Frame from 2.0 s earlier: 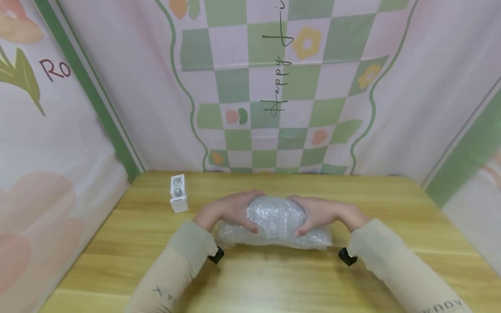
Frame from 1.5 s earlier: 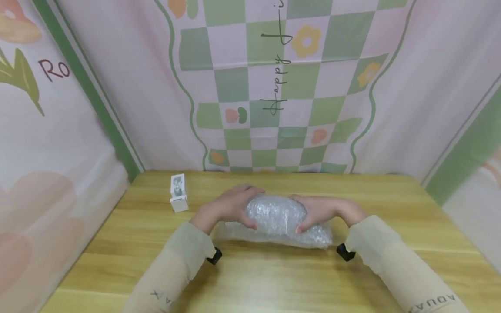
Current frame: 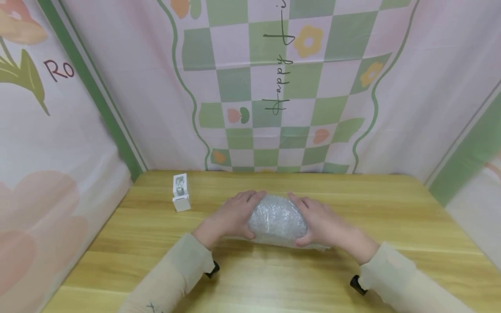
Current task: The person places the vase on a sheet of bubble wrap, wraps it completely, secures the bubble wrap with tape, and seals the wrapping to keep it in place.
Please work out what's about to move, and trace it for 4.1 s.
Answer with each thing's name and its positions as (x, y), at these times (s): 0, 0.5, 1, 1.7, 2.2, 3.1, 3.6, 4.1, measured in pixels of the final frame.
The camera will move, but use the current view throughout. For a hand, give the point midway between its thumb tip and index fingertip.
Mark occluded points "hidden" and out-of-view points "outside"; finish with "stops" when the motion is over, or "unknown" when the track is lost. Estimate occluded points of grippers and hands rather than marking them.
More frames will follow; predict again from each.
right hand: (301, 219) (300, 216) (300, 214) (301, 215) (300, 215) (298, 217) (294, 220) (288, 219)

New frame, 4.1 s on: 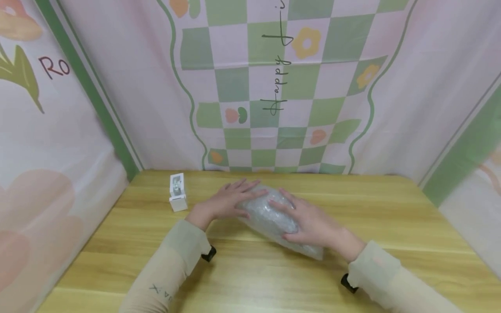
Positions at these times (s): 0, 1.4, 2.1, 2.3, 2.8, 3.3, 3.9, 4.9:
left hand: (269, 205) (194, 177) (184, 191) (184, 195) (189, 197) (189, 198) (189, 192) (184, 196)

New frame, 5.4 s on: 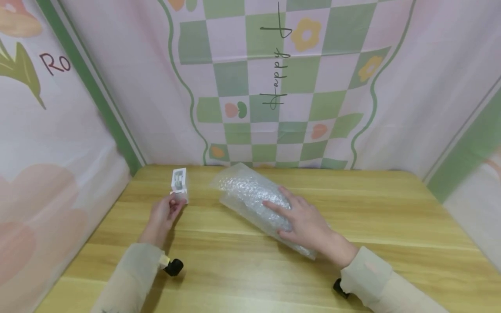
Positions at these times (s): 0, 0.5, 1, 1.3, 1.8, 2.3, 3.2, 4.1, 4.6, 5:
strip of clear tape: (179, 199) (180, 201) (180, 201) (180, 200) (183, 204) (209, 211) (252, 208) (250, 212) stops
left hand: (187, 196) (186, 198) (188, 197) (188, 198) (193, 198) (224, 203) (264, 208) (265, 209) (263, 211) (263, 215)

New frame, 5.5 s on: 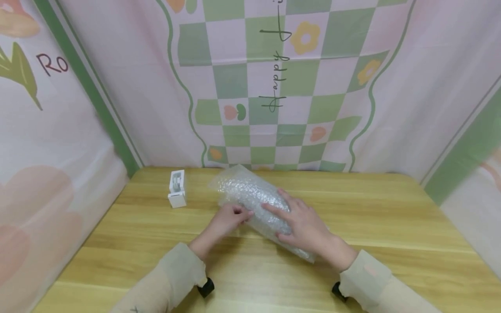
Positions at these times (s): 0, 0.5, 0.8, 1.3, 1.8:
left hand: (260, 217) (267, 209) (268, 207) (268, 204) (271, 198)

